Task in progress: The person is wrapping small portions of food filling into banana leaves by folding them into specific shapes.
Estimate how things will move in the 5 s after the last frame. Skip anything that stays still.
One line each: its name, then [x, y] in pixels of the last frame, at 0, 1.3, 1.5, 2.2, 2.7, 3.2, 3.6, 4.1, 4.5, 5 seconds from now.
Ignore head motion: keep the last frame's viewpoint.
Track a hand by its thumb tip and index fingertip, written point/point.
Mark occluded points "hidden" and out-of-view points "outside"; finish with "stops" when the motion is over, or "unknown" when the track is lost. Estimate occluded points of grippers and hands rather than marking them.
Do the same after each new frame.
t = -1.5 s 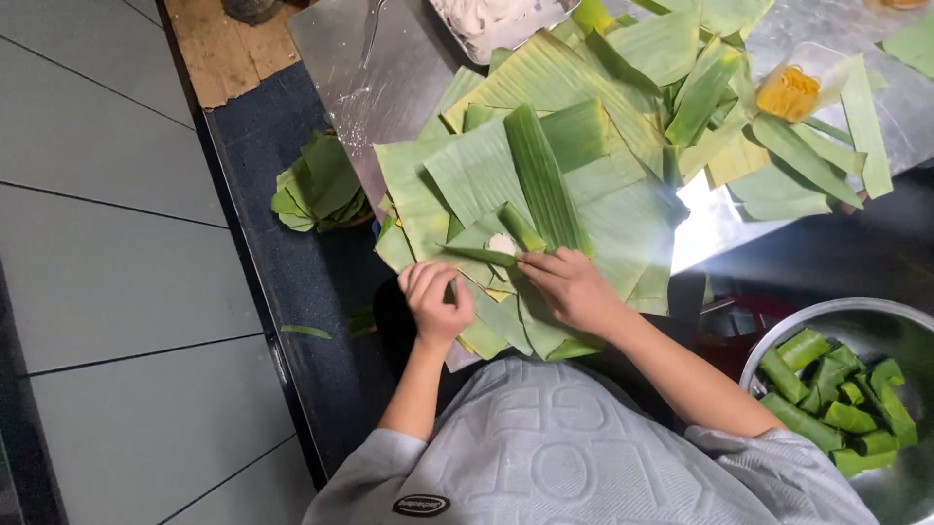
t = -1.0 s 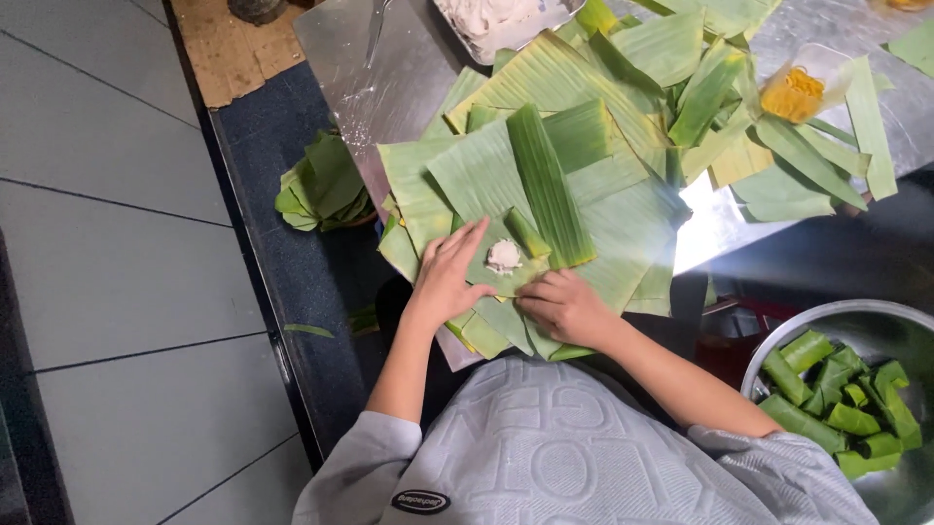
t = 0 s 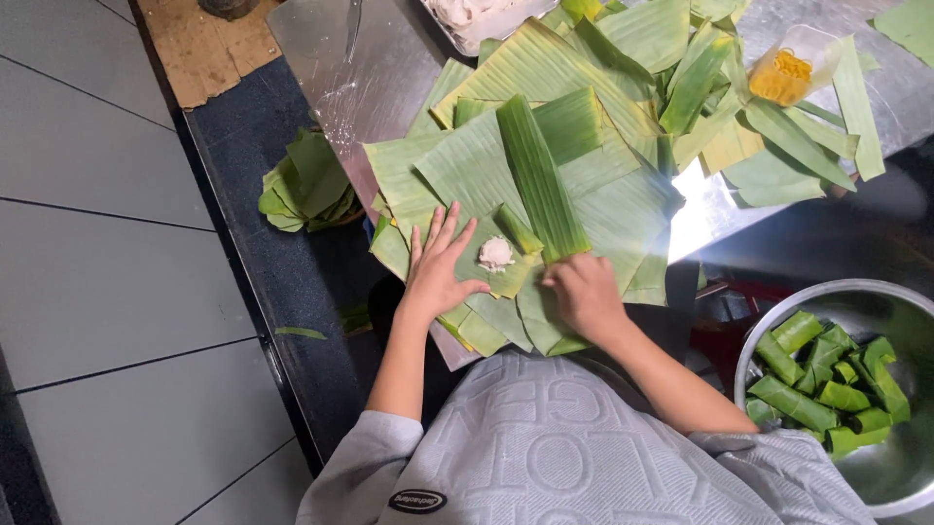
small banana leaf wrapper with white filling: [493, 257] [493, 254] [497, 248] [498, 248] [495, 251] [500, 252] [502, 241] [517, 243] [516, 239] [514, 247]
large curling banana leaf sheet: [504, 175] [502, 165] [500, 163] [498, 161] [518, 157] [513, 168] stops
left hand: [489, 292]/[474, 221] [496, 293]/[465, 236] [495, 292]/[464, 235] [495, 294]/[465, 236] [495, 294]/[469, 238] [492, 295]/[480, 229] [483, 275]/[479, 214] [491, 291]/[482, 235] [490, 274]/[487, 269] [502, 263]/[496, 263]
right hand: [544, 277]/[550, 277] [540, 255]/[536, 243] [537, 257]/[542, 216] [556, 233]/[551, 211] [598, 178]/[614, 159] [539, 255]/[537, 245] [547, 224]/[545, 207] [559, 225]/[555, 205] [555, 233]/[550, 221] [548, 277]/[552, 271]

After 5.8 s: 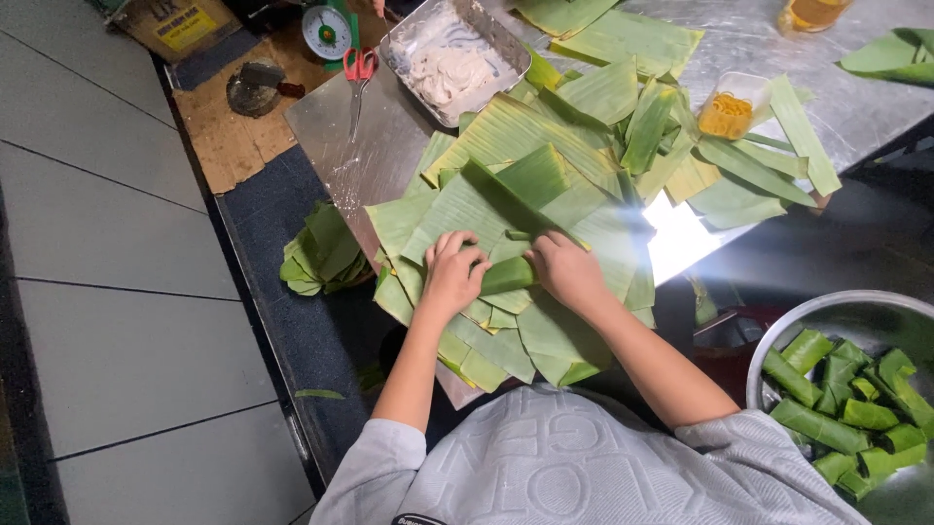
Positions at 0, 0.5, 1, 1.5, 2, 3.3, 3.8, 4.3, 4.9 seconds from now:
small banana leaf wrapper with white filling: [505, 270] [508, 266] [495, 272] [490, 274] [489, 279] [491, 286] [492, 285] [501, 278] [501, 274]
left hand: [489, 265]/[484, 264] [500, 259]/[498, 251] [494, 261]/[501, 254] [491, 264]/[497, 253] [495, 269]/[499, 251] [494, 277]/[496, 252] [496, 279]/[496, 251] [503, 288]/[499, 267] [488, 276]/[488, 262]
right hand: [531, 252]/[538, 255] [530, 245]/[537, 245] [499, 291]/[498, 260] [495, 298]/[497, 264] [493, 303]/[499, 269] [509, 300]/[505, 278] [509, 301]/[506, 277] [519, 303]/[519, 278] [522, 270]/[517, 256]

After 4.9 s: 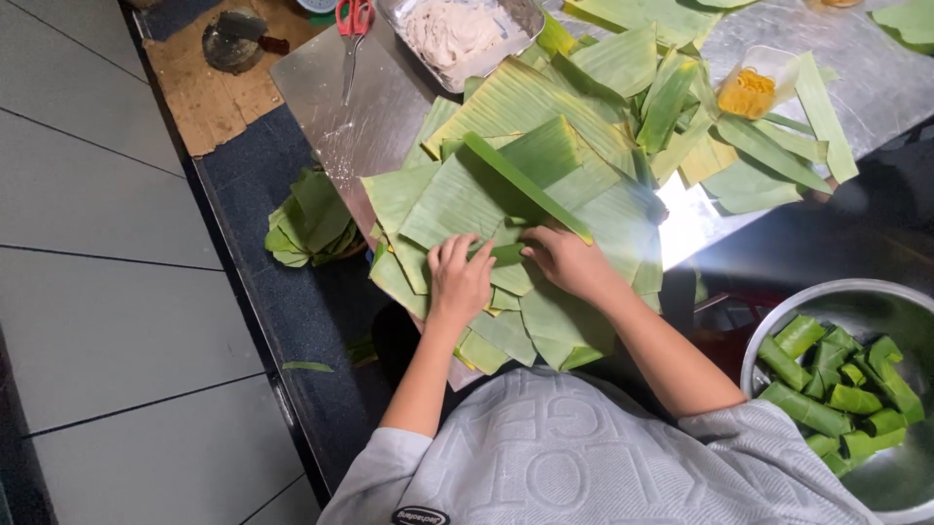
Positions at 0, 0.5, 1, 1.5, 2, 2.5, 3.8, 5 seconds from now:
small banana leaf wrapper with white filling: [505, 255] [511, 254] [506, 260] [510, 264] [505, 263] [517, 275] [513, 259] [496, 261]
large curling banana leaf sheet: [487, 197] [487, 197] [487, 197] [487, 197] [487, 197] [487, 197] [497, 211] [487, 225]
left hand: [491, 257]/[491, 242] [503, 275]/[508, 242] [514, 290]/[508, 251] [513, 294]/[508, 256] [519, 293]/[518, 292] [508, 270]/[506, 271] [507, 251]/[500, 253] [510, 285]/[501, 241]
right hand: [528, 252]/[522, 237] [533, 259]/[527, 242] [514, 297]/[510, 258] [528, 287]/[522, 248] [535, 273]/[524, 257] [541, 273]/[526, 272] [525, 263]/[520, 245] [514, 282]/[505, 244]

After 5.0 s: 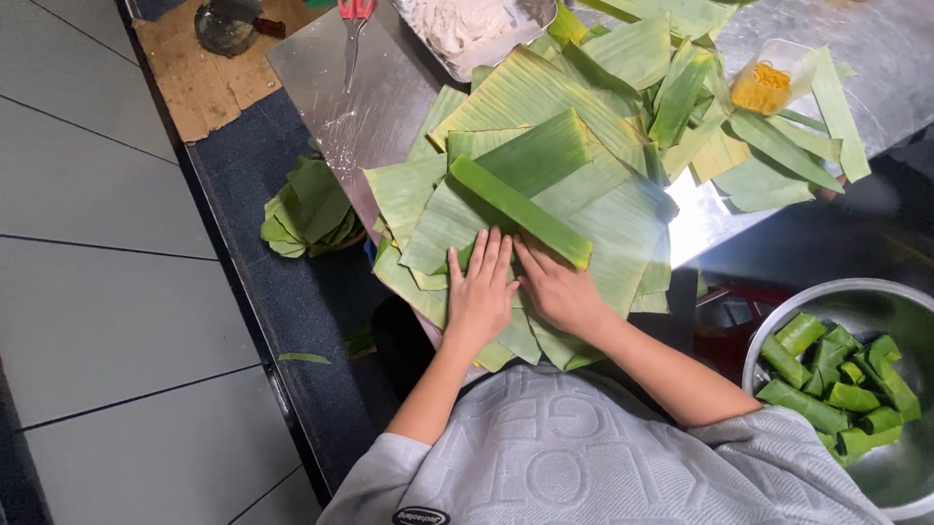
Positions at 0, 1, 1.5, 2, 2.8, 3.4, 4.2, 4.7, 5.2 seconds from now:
small banana leaf wrapper with white filling: [504, 258] [518, 259] [519, 267] [514, 264] [512, 265] [515, 260] [517, 259] [491, 266] [484, 269]
left hand: [517, 282]/[509, 238] [519, 274]/[512, 242] [514, 279]/[507, 268] [510, 267]/[513, 251] [511, 299]/[506, 250] [519, 308]/[506, 247] [521, 308]/[507, 247] [546, 298]/[531, 249] [541, 312]/[518, 252]
right hand: [522, 279]/[513, 241] [531, 272]/[525, 240] [524, 271]/[527, 261] [523, 261]/[530, 253] [516, 295]/[512, 252] [516, 303]/[524, 243] [518, 303]/[537, 250] [525, 306]/[539, 252] [509, 312]/[524, 251]

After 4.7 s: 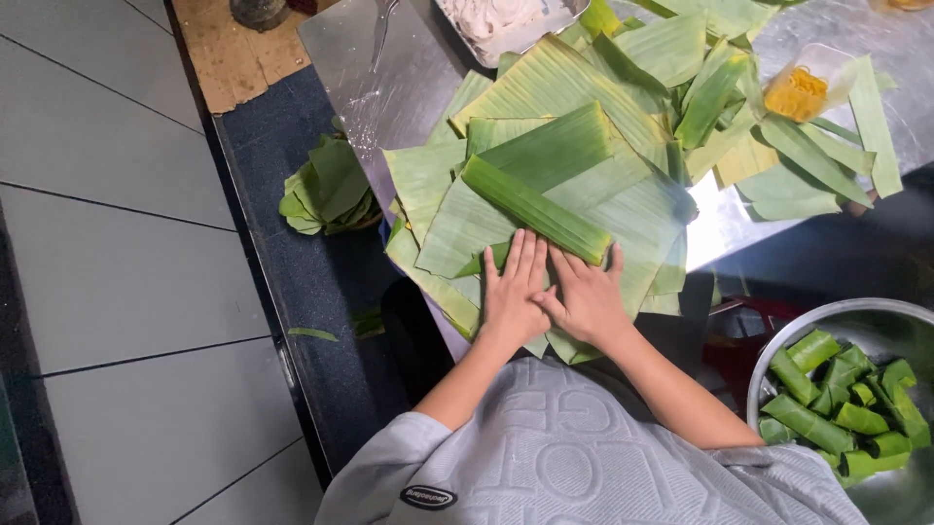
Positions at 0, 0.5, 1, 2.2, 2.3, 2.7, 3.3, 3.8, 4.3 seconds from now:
left hand: [554, 291]/[543, 242] [548, 305]/[530, 243] [534, 311]/[521, 242] [523, 306]/[508, 247] [519, 308]/[509, 246] [518, 307]/[512, 247] [523, 304]/[505, 248] [505, 297]/[520, 247] [508, 304]/[524, 246]
right hand: [532, 298]/[551, 245] [516, 302]/[536, 243] [512, 303]/[529, 242] [520, 295]/[528, 249] [509, 300]/[519, 249] [504, 310]/[520, 247] [524, 295]/[539, 243] [521, 290]/[531, 241] [524, 292]/[530, 242]

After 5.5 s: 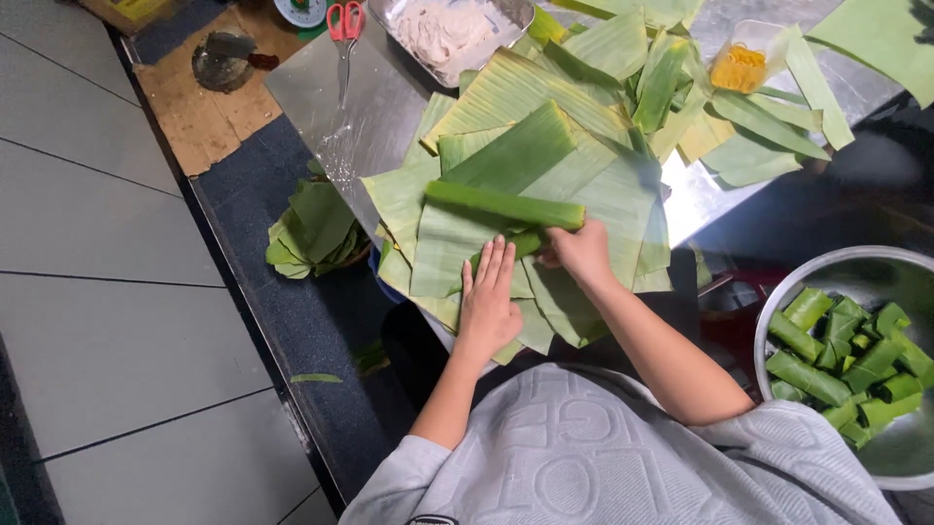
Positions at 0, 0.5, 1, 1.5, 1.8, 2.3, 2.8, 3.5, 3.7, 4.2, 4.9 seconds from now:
small banana leaf wrapper with white filling: [514, 246] [516, 245] [520, 242] [525, 241] [531, 234] [530, 233] [528, 240] hidden hidden hidden hidden
left hand: [505, 309]/[511, 245] [509, 311]/[512, 247] [507, 311]/[512, 248] [547, 298]/[522, 233] [558, 282]/[526, 224] [549, 279]/[526, 222] [546, 282]/[530, 223] [543, 287]/[530, 237] [538, 286]/[532, 243] [529, 263]/[532, 230] [526, 261]/[522, 231]
right hand: [539, 230]/[543, 238] [543, 227]/[556, 232] [546, 222]/[555, 231] [542, 227]/[562, 231] [543, 219]/[558, 234] [541, 216]/[560, 230] [539, 226]/[547, 223] [546, 239]/[539, 217] [547, 240]/[536, 218] [544, 237]/[539, 213] [549, 256]/[543, 241]

